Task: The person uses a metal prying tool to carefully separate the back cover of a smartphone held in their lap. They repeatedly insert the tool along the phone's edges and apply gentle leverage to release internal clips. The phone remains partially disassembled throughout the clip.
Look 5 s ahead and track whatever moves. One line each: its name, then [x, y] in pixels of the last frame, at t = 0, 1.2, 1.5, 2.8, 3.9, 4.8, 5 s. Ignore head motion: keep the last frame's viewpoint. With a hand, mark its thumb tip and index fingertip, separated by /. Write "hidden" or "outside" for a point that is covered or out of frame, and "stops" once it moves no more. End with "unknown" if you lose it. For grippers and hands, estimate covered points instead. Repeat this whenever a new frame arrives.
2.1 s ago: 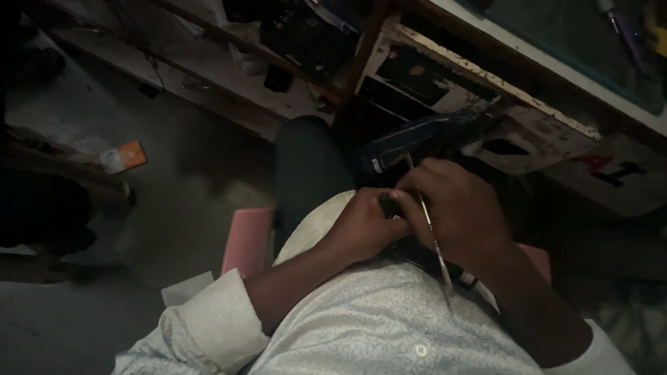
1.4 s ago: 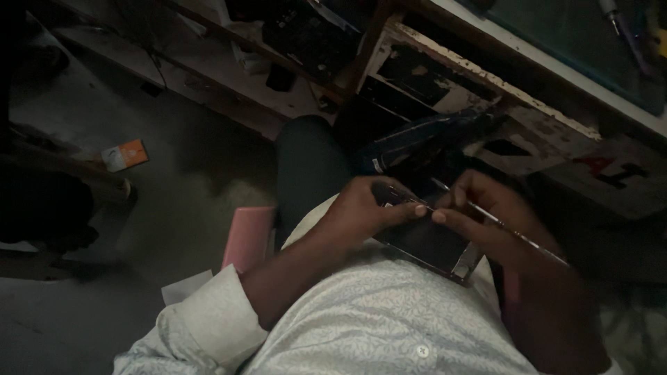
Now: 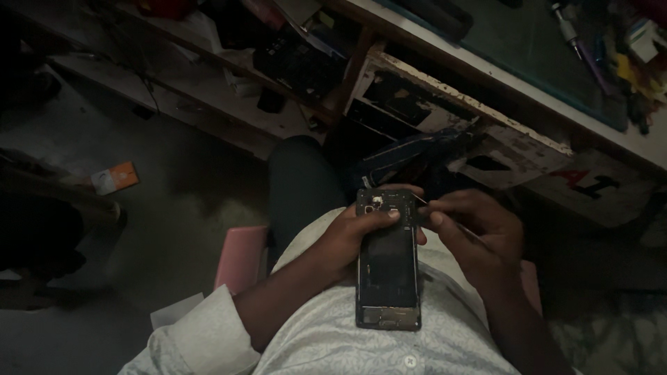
thin metal prying tool: [459, 225] [457, 224] [462, 224] [483, 213] [474, 202] [471, 196] [466, 196]
left hand: [397, 212]/[417, 191] [401, 219]/[418, 219] [402, 219]/[417, 199] [405, 222]/[420, 208] [408, 224]/[418, 222] [409, 226]/[419, 226] [411, 227]/[420, 228]
right hand: [436, 219]/[433, 210] [403, 216]/[397, 201] [411, 211]/[407, 201] [421, 208]/[421, 198] [413, 204]/[409, 196] [412, 204]/[407, 194] [408, 201]/[403, 191]

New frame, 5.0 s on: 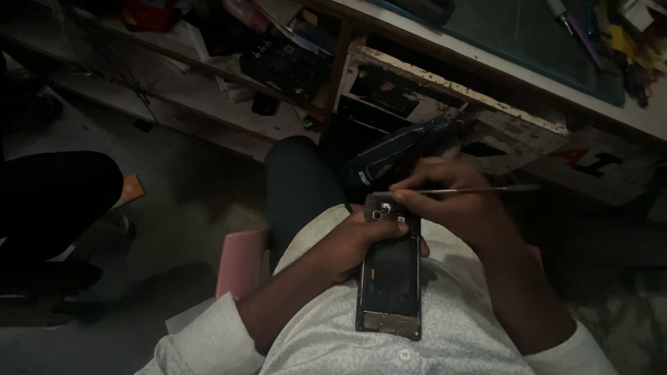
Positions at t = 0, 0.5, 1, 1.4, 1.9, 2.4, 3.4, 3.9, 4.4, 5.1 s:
black smartphone with exposed back: [391, 267] [390, 267] [396, 267] [411, 269] [419, 276] [415, 273] [420, 281] [413, 274] stops
thin metal prying tool: [456, 191] [492, 195] [494, 198] [514, 201] [498, 203] [514, 210] [511, 229] [522, 210] [490, 212] [500, 218]
left hand: [405, 225]/[415, 225] [401, 226]/[419, 206] [411, 220]/[426, 202] [443, 235]/[454, 221] [453, 234]/[458, 229] [441, 236]/[450, 225] [440, 242]/[453, 230] [439, 232]/[448, 216] [440, 228]/[452, 216] [435, 231]/[449, 225]
right hand: [399, 200]/[394, 191] [424, 207]/[424, 199] [433, 175]/[413, 170] [445, 199]/[433, 189] [424, 199]/[422, 196] [448, 207]/[425, 193] [453, 216]/[426, 205] [474, 200]/[448, 183] [432, 195]/[417, 188] [453, 208]/[423, 197]

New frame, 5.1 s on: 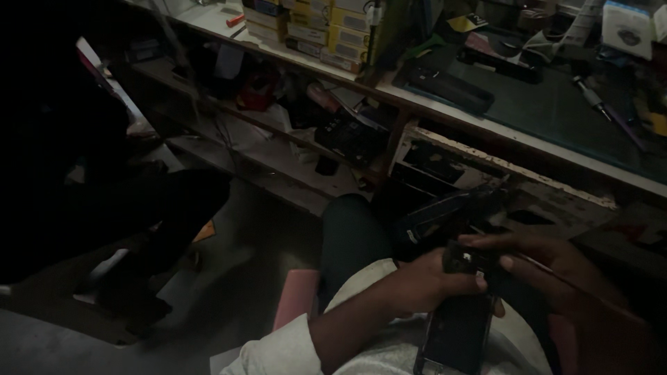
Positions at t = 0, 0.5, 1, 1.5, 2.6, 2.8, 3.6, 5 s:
black smartphone with exposed back: [461, 318] [462, 318] [464, 324] [462, 324] [446, 317] [447, 316] [449, 322] [451, 326]
thin metal prying tool: [547, 271] [539, 277] [521, 271] [541, 264] [542, 281] [540, 281] [542, 275] [553, 285]
left hand: [482, 279]/[496, 275] [485, 280]/[503, 275] [486, 287]/[500, 286] [488, 285]/[503, 288] [473, 278]/[490, 273] [472, 278]/[488, 270] [476, 286]/[493, 272] [477, 287]/[490, 280]
right hand: [499, 258]/[469, 247] [475, 245]/[471, 249] [450, 240]/[470, 257] [489, 223]/[482, 227] [480, 266]/[478, 253] [479, 264]/[477, 250] [480, 267]/[478, 257] [485, 267]/[484, 258]

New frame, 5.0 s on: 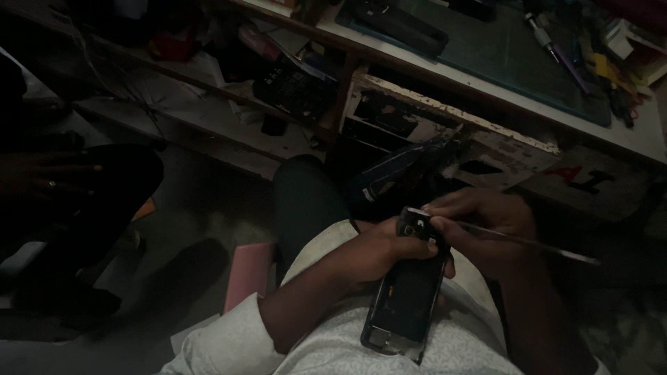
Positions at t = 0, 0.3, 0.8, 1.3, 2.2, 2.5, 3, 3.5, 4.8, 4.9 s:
black smartphone with exposed back: [407, 285] [408, 288] [409, 288] [408, 292] [411, 277] [416, 276] stops
thin metal prying tool: [503, 236] [493, 235] [506, 231] [499, 231] [505, 252] [475, 254] [470, 257] [485, 254] stops
left hand: [432, 245]/[445, 235] [429, 247]/[445, 236] [434, 248]/[449, 235] [433, 250]/[447, 239] [428, 230]/[436, 220] [428, 225]/[437, 211] [423, 223]/[438, 209] [425, 223]/[436, 205] [422, 226]/[429, 209] [423, 227]/[430, 213]
right hand: [440, 225]/[438, 215] [429, 226]/[431, 214] [446, 223]/[443, 215] [437, 227]/[432, 216] [433, 228]/[432, 212] [421, 228]/[420, 213] [415, 224]/[416, 207] stops

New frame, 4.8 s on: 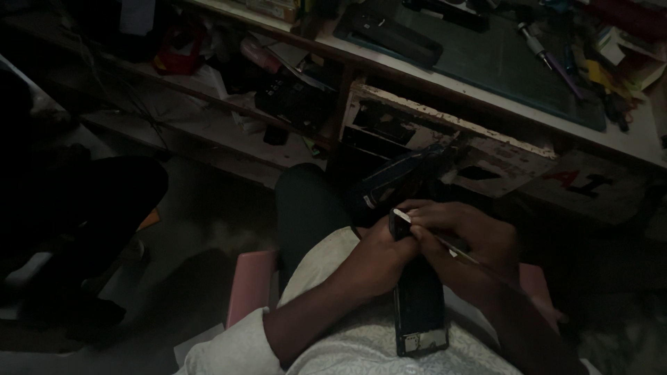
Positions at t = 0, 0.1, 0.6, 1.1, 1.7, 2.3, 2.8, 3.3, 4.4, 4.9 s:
black smartphone with exposed back: [419, 285] [419, 286] [420, 289] [421, 287] [419, 285] [421, 288] [397, 285] [384, 293] [379, 291] [377, 291]
thin metal prying tool: [479, 264] [483, 261] [484, 258] [489, 252] [477, 236] [459, 268] [479, 240] [454, 253] [466, 256] [497, 258]
left hand: [421, 232]/[427, 215] [422, 233]/[428, 220] [427, 236]/[435, 218] [427, 237]/[435, 220] [427, 237]/[437, 214] [422, 245]/[428, 226] [431, 247]/[443, 244] [423, 267]/[435, 268] [417, 269]/[422, 259] [415, 267]/[447, 254]
right hand: [413, 230]/[415, 218] [416, 230]/[415, 218] [417, 234]/[413, 224] [420, 230]/[417, 220] [443, 219]/[429, 203] [414, 241]/[409, 232] [427, 219]/[423, 198] [434, 242]/[425, 219] [431, 247]/[437, 229] [453, 224]/[454, 227]

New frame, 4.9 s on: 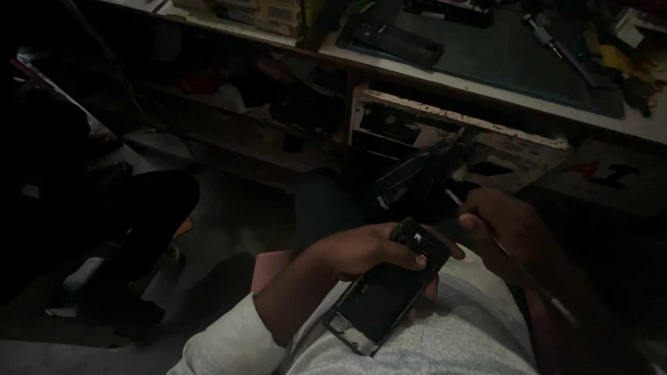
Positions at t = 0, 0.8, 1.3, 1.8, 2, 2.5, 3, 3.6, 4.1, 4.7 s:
black smartphone with exposed back: [387, 289] [405, 288] [397, 275] [405, 266] [403, 273] [403, 278] [404, 278] [408, 280] [407, 283] [413, 290]
thin metal prying tool: [511, 255] [517, 254] [513, 274] [513, 289] [507, 298] [547, 302] [545, 316] [536, 311] stops
left hand: [423, 264]/[458, 252] [420, 267]/[420, 263] [385, 266]/[392, 250] [389, 243]/[388, 232] [392, 249]/[388, 234] [388, 253]/[391, 245] [389, 252]/[384, 245] [393, 256]/[385, 249] [393, 259]/[390, 251] [393, 265]/[402, 256]
right hand: [464, 221]/[467, 225] [460, 237]/[475, 228] [462, 265]/[477, 255] [466, 275]/[482, 269] [463, 285]/[474, 271] [508, 283]/[494, 269] [491, 303]/[491, 286] [475, 296]/[472, 282] [469, 294]/[466, 279] [489, 299]/[493, 293]

